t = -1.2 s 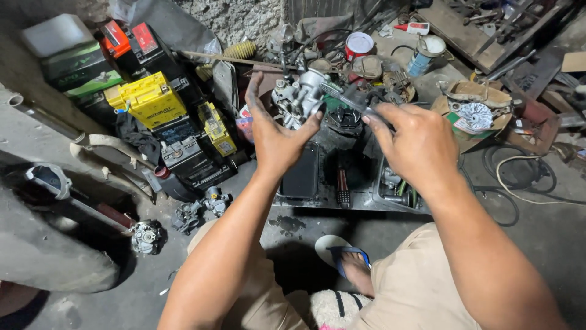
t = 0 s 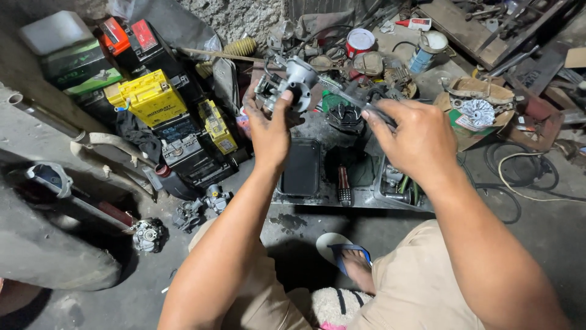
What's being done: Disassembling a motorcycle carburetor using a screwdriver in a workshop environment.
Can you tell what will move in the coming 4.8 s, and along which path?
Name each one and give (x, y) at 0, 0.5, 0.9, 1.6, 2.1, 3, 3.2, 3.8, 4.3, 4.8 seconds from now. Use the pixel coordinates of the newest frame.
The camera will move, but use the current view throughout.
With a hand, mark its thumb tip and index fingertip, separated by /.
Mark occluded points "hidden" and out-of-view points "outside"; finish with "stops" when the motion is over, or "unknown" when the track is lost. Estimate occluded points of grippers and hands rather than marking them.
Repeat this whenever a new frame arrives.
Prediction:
silver motorcycle carburetor: (287, 86) (295, 94) (290, 94) (327, 109) (315, 113) (310, 106) (312, 108) (307, 101) (310, 107) (295, 95)
dark-handled cleaning brush: (355, 100) (336, 95) (362, 85) (336, 90) (337, 82) (358, 98) (344, 103) (363, 93) (341, 96) (375, 82)
left hand: (285, 93)/(256, 82) (271, 92)/(301, 95) (258, 89)/(296, 97) (300, 99)/(315, 115) (337, 140)/(295, 104) (330, 120)/(294, 116) (338, 121)/(300, 116) (311, 108)/(304, 114) (321, 112)/(310, 113) (299, 102)/(293, 106)
right hand: (370, 113)/(374, 107) (352, 109)/(354, 103) (365, 107)/(370, 99) (356, 102)/(353, 96) (339, 114)/(347, 93) (370, 114)/(375, 102) (358, 118)/(359, 107) (376, 108)/(376, 100) (359, 111)/(359, 103) (388, 97)/(388, 90)

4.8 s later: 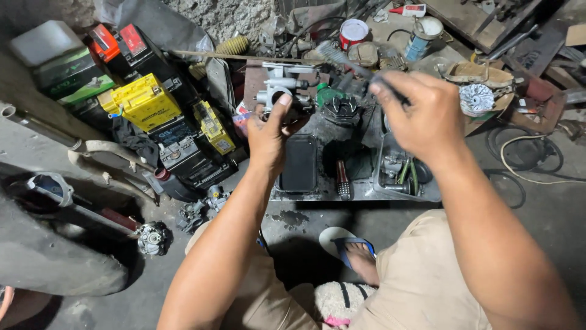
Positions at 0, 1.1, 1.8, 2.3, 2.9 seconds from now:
silver motorcycle carburetor: (284, 91) (282, 89) (289, 95) (290, 92) (300, 98)
dark-handled cleaning brush: (362, 72) (348, 91) (339, 103) (332, 101) (328, 89)
left hand: (288, 97)/(282, 101) (301, 108)/(268, 83) (309, 121)/(258, 81) (304, 123)/(257, 78) (315, 128)/(272, 82)
right hand: (376, 87)/(376, 79) (367, 104)/(369, 96) (351, 111)/(353, 101) (347, 115)/(350, 108) (340, 101)/(344, 94)

